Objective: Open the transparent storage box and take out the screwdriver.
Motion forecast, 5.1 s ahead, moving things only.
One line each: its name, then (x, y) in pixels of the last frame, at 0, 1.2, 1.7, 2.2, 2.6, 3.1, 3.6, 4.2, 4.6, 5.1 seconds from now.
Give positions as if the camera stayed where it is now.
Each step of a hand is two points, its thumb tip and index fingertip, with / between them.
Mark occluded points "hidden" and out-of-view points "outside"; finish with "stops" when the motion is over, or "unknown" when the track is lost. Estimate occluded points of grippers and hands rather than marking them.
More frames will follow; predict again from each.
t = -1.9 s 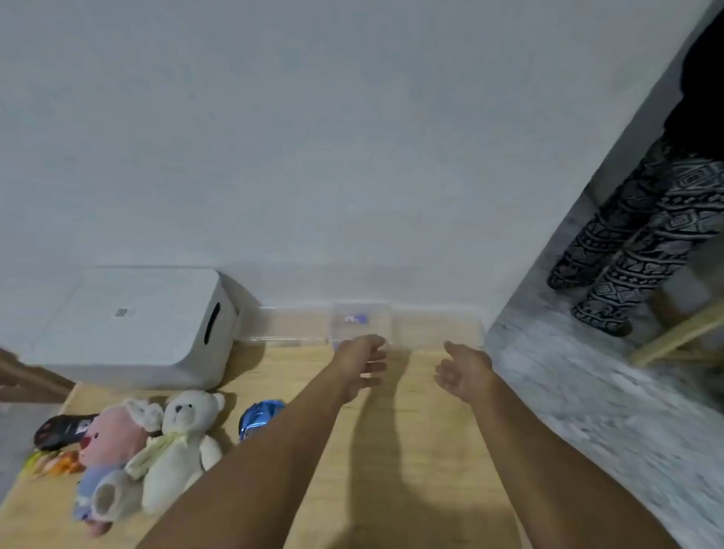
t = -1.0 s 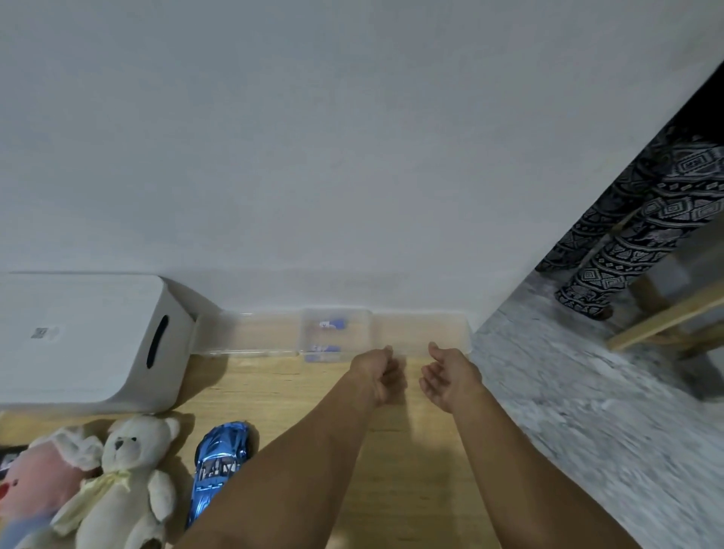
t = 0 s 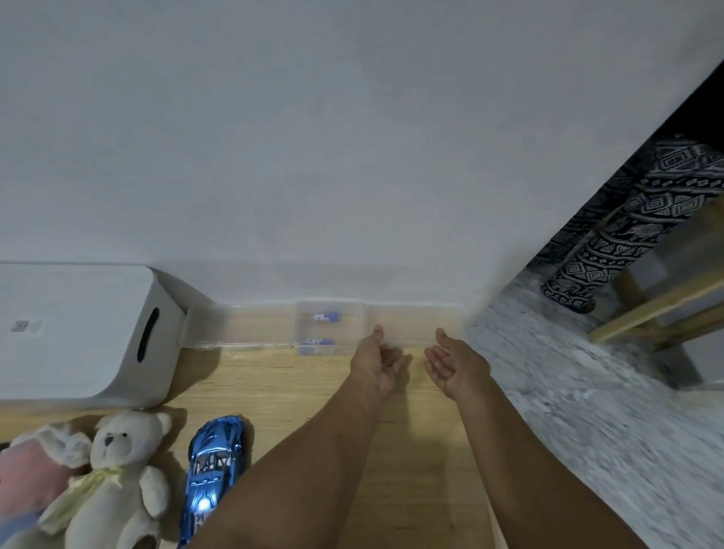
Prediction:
small black screwdriver: hidden hidden hidden hidden hidden hidden hidden hidden (225, 345) (261, 371)
left hand: (389, 329)/(395, 342) (307, 337)/(301, 350) (270, 330)/(298, 351) (223, 349)/(220, 353) (219, 335)/(222, 337) (209, 319)/(217, 342) (225, 378)/(200, 340) (225, 388)/(199, 335) (229, 391)/(199, 334) (240, 385)/(205, 348)
right hand: (429, 333)/(431, 346) (338, 331)/(326, 358) (333, 324)/(325, 347) (266, 351)/(267, 362) (263, 340)/(261, 349) (256, 330)/(254, 337) (245, 331)/(236, 332) (233, 356)/(238, 349) (243, 343)/(239, 339) (289, 407)/(285, 408)

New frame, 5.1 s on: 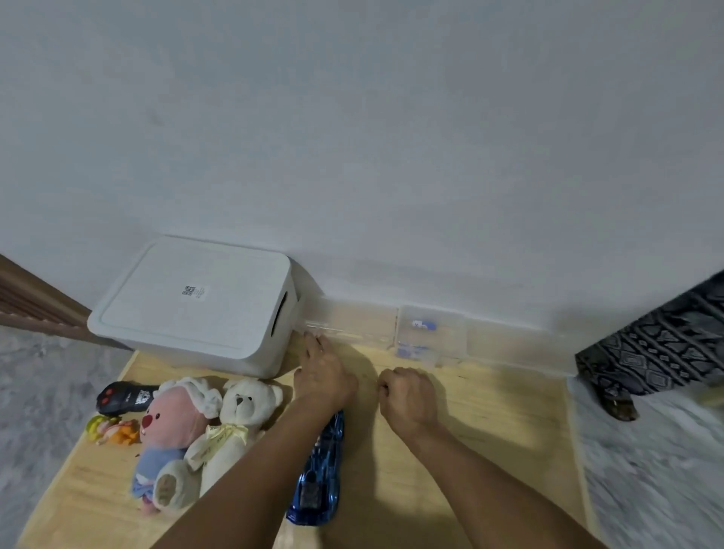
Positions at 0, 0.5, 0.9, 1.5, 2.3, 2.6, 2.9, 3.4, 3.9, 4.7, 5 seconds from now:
small black screwdriver: (364, 364) (396, 397) stops
bunch of blue batteries: (423, 327) (423, 327) (423, 327) (423, 327) (432, 345) (436, 353) (427, 341) (432, 371) (438, 405) hidden hidden
left hand: (347, 375)/(319, 335) (391, 366)/(396, 354) (398, 365)/(407, 343) (386, 368)/(400, 339) (387, 377)/(402, 333) (388, 379)/(401, 335) (390, 379)/(400, 336) (393, 388)/(399, 340) (382, 381)/(398, 335) (348, 416)/(326, 387) (345, 446)/(304, 402)
right hand: (388, 405)/(384, 405) (421, 383)/(420, 376) (447, 354)/(440, 334) (423, 337)/(425, 335) (402, 341)/(403, 340) (425, 351)/(424, 349) (425, 355)/(412, 348) (436, 389)/(418, 379) (436, 402)/(423, 373) (421, 399)/(418, 380) (397, 403)/(396, 389)

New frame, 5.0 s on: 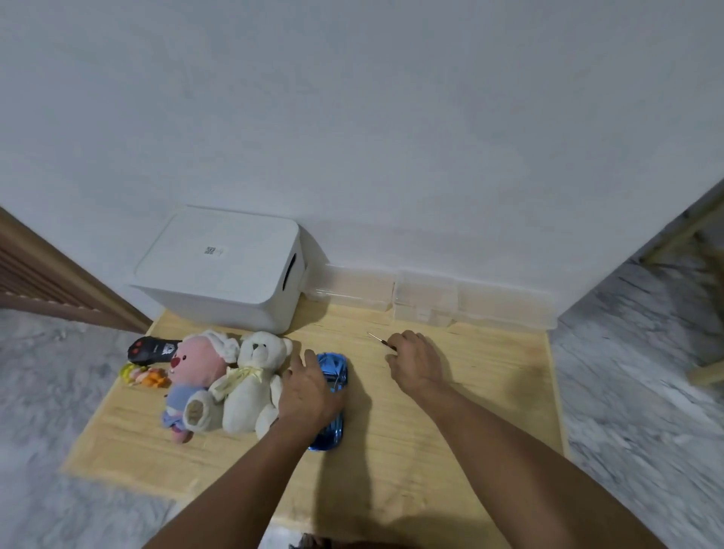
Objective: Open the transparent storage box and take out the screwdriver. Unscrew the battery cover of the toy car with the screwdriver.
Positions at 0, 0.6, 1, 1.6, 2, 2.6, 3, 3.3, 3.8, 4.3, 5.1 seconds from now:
blue toy car: (329, 402) (329, 402) (329, 402) (329, 402) (331, 399) (337, 363) (361, 340) (368, 328) stops
small black screwdriver: (384, 342) (384, 342) (384, 342) (384, 342) (378, 338) (414, 317) (404, 300) (399, 287) (395, 289) stops
left hand: (345, 384)/(309, 349) (345, 388)/(310, 350) (344, 389)/(315, 355) (344, 392)/(311, 354) (340, 397)/(313, 360) (354, 335)/(358, 349) (363, 326)/(371, 328) (365, 319)/(370, 289) (365, 320)/(367, 287) (364, 316)/(367, 286) (371, 314)/(363, 284)
right hand: (391, 352)/(390, 342) (411, 376)/(406, 347) (413, 369)/(416, 348) (388, 358)/(392, 351) (400, 348)/(393, 342) (424, 303)/(440, 300) (417, 287)/(427, 284) (410, 277)/(417, 273) (406, 278)/(414, 275) (404, 277)/(411, 273) (399, 270)/(403, 267)

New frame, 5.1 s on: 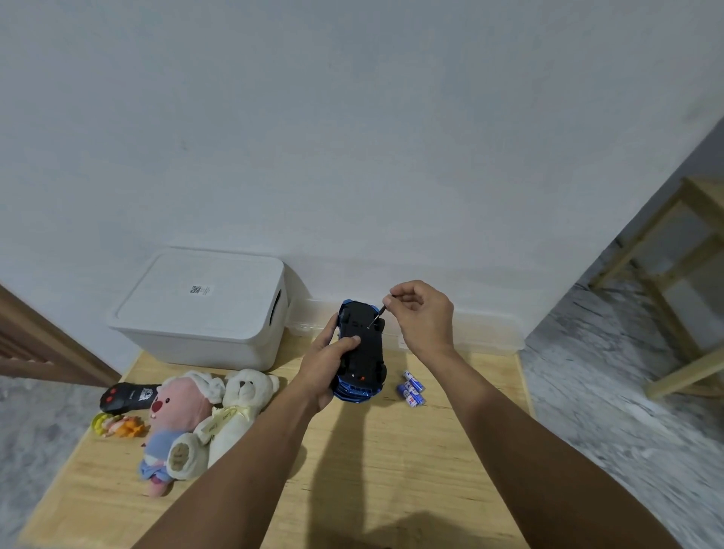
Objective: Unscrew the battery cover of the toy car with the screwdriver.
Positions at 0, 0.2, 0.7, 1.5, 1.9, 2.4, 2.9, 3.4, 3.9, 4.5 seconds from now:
blue toy car: (360, 351) (360, 351) (360, 349) (361, 349) (360, 350) (359, 348) (359, 347) (358, 354) (351, 367) (329, 391)
left hand: (360, 342)/(350, 314) (360, 341)/(349, 313) (360, 341)/(350, 313) (357, 337)/(347, 303) (356, 337)/(343, 303) (355, 336)/(344, 303) (354, 337)/(345, 303) (356, 342)/(347, 305) (352, 354)/(341, 317) (327, 378)/(310, 347)
right hand: (385, 298)/(389, 295) (387, 299)/(384, 291) (386, 293)/(382, 285) (382, 292)/(380, 283) (380, 294)/(380, 283) (386, 296)/(381, 281) (395, 289)/(387, 274) (369, 326)/(366, 326) (382, 343)/(378, 341) (394, 414)/(385, 403)

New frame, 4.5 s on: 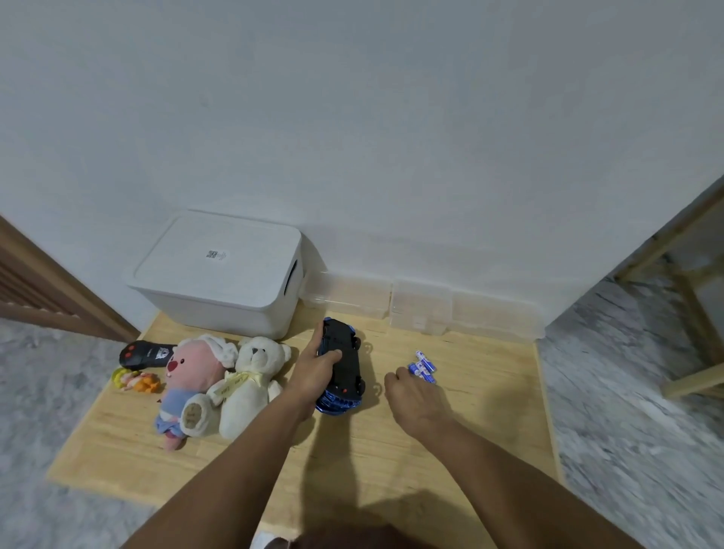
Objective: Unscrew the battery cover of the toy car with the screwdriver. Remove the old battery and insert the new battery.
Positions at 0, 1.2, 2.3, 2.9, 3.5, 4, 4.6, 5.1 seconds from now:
blue toy car: (340, 366) (354, 373) (334, 367) (341, 367) (345, 367) (353, 361) (364, 360) (362, 358)
black battery cover: (345, 360) (358, 364) (379, 366) (384, 369) stops
left hand: (339, 353)/(324, 320) (340, 358)/(340, 325) (319, 354)/(339, 358) (326, 353)/(345, 357) (331, 355)/(348, 358) (340, 349)/(336, 312) (352, 352)/(344, 315) (352, 352)/(344, 314)
right hand: (405, 393)/(395, 382) (358, 353)/(357, 345) (401, 359)/(401, 361) (398, 357)/(396, 353) (390, 343)/(387, 339) (368, 346)/(364, 343) (368, 336)/(365, 334) (375, 353)/(373, 350)

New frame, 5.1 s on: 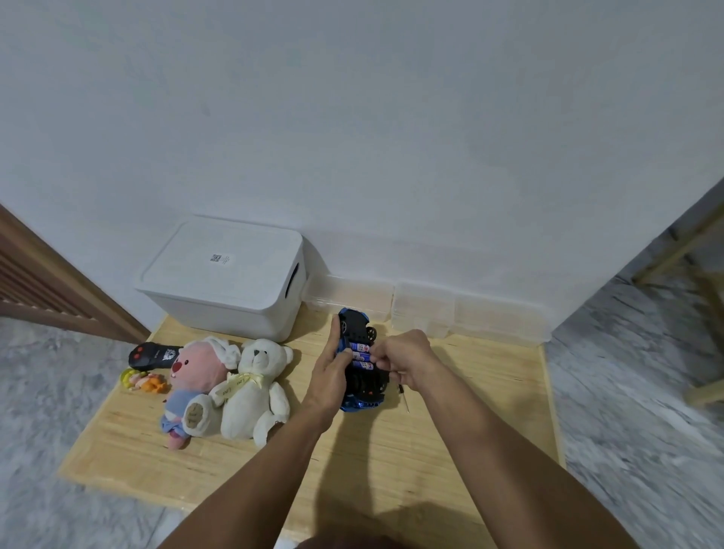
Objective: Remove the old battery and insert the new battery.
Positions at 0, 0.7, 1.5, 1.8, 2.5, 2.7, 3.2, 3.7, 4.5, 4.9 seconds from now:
blue toy car: (361, 360) (365, 366) (357, 355) (350, 355) (352, 352) (354, 355) (356, 357) (348, 356) (347, 351) (347, 338)
blue and white battery: (360, 348) (365, 357) (363, 337) (382, 347) hidden hidden hidden hidden hidden (388, 363)
blue and white battery: (361, 357) (361, 357) (361, 357) (361, 357) (353, 352) (353, 351) (354, 349) (366, 327) hidden hidden
blue and white battery: (362, 366) (362, 366) (362, 366) (362, 366) (362, 366) (362, 366) (362, 366) (362, 366) (362, 366) (351, 346)
left hand: (351, 354)/(343, 315) (361, 374)/(352, 320) (352, 359)/(345, 311) (348, 362)/(337, 310) (349, 364)/(344, 308) (351, 367)/(347, 309) (353, 367)/(349, 312) (344, 362)/(339, 313) (337, 360)/(344, 311) (345, 353)/(334, 297)
right hand: (374, 355)/(372, 352) (380, 358)/(375, 357) (375, 332)/(381, 332) (388, 334)/(380, 329) (359, 352)/(360, 349) (355, 352)/(365, 351) (363, 354)/(365, 358) (371, 328)/(367, 328) (375, 334)/(364, 339) (370, 350)/(367, 351)

